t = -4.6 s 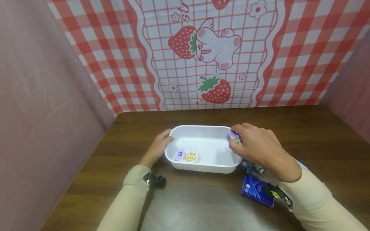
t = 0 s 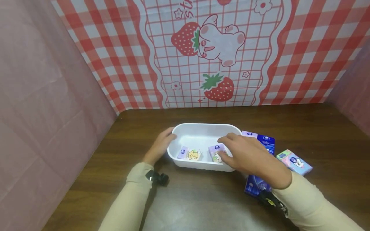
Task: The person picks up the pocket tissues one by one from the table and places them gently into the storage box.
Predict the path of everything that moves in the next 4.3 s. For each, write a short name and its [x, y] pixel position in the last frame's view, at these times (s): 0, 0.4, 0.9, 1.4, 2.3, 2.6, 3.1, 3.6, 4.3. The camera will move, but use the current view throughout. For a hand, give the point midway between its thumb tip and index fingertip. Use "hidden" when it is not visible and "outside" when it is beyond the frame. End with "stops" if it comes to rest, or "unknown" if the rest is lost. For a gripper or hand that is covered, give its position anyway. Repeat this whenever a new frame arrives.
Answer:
right hand: [221, 148] [227, 142] [234, 136] [240, 131] [242, 131] [242, 131] [244, 132] [248, 132] [249, 136]

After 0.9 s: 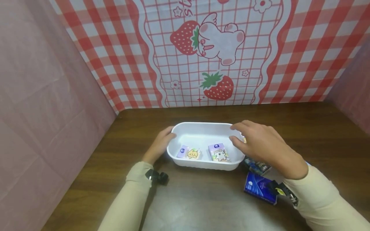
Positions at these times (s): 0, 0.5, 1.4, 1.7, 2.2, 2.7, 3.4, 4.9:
right hand: [233, 135] [239, 130] [241, 130] [242, 130] [244, 131] [247, 131] [249, 135] [245, 139]

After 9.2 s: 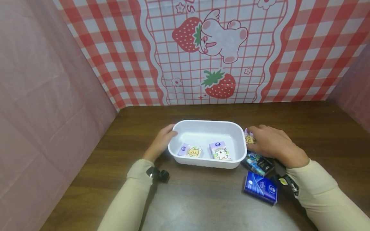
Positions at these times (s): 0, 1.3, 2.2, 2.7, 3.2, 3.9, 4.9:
purple tissue pack with yellow cartoon animal: [250, 137] [250, 136] [251, 132] [252, 131] [252, 130] [253, 127] [250, 123]
right hand: [246, 138] [246, 136] [250, 132] [251, 131] [253, 129] [255, 126] [251, 123]

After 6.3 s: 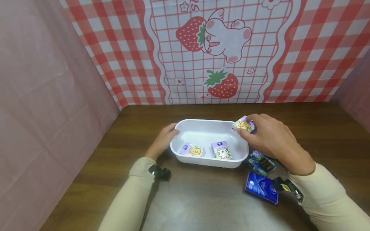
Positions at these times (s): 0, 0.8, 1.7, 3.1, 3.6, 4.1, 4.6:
purple tissue pack with yellow cartoon animal: [244, 125] [239, 129] [234, 132] [222, 130] [218, 130] [214, 133] [208, 134]
right hand: [245, 125] [240, 129] [236, 132] [224, 131] [221, 131] [217, 134] [209, 134]

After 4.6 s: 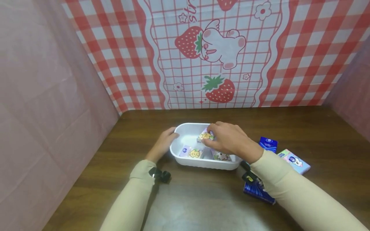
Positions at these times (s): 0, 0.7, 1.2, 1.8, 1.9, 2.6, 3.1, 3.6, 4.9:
purple tissue pack with yellow cartoon animal: [206, 136] [203, 137] [199, 137] [197, 136] [197, 136] stops
right hand: [208, 136] [205, 137] [202, 136] [200, 134] [199, 135] [198, 134] [198, 133] [203, 132] [211, 136]

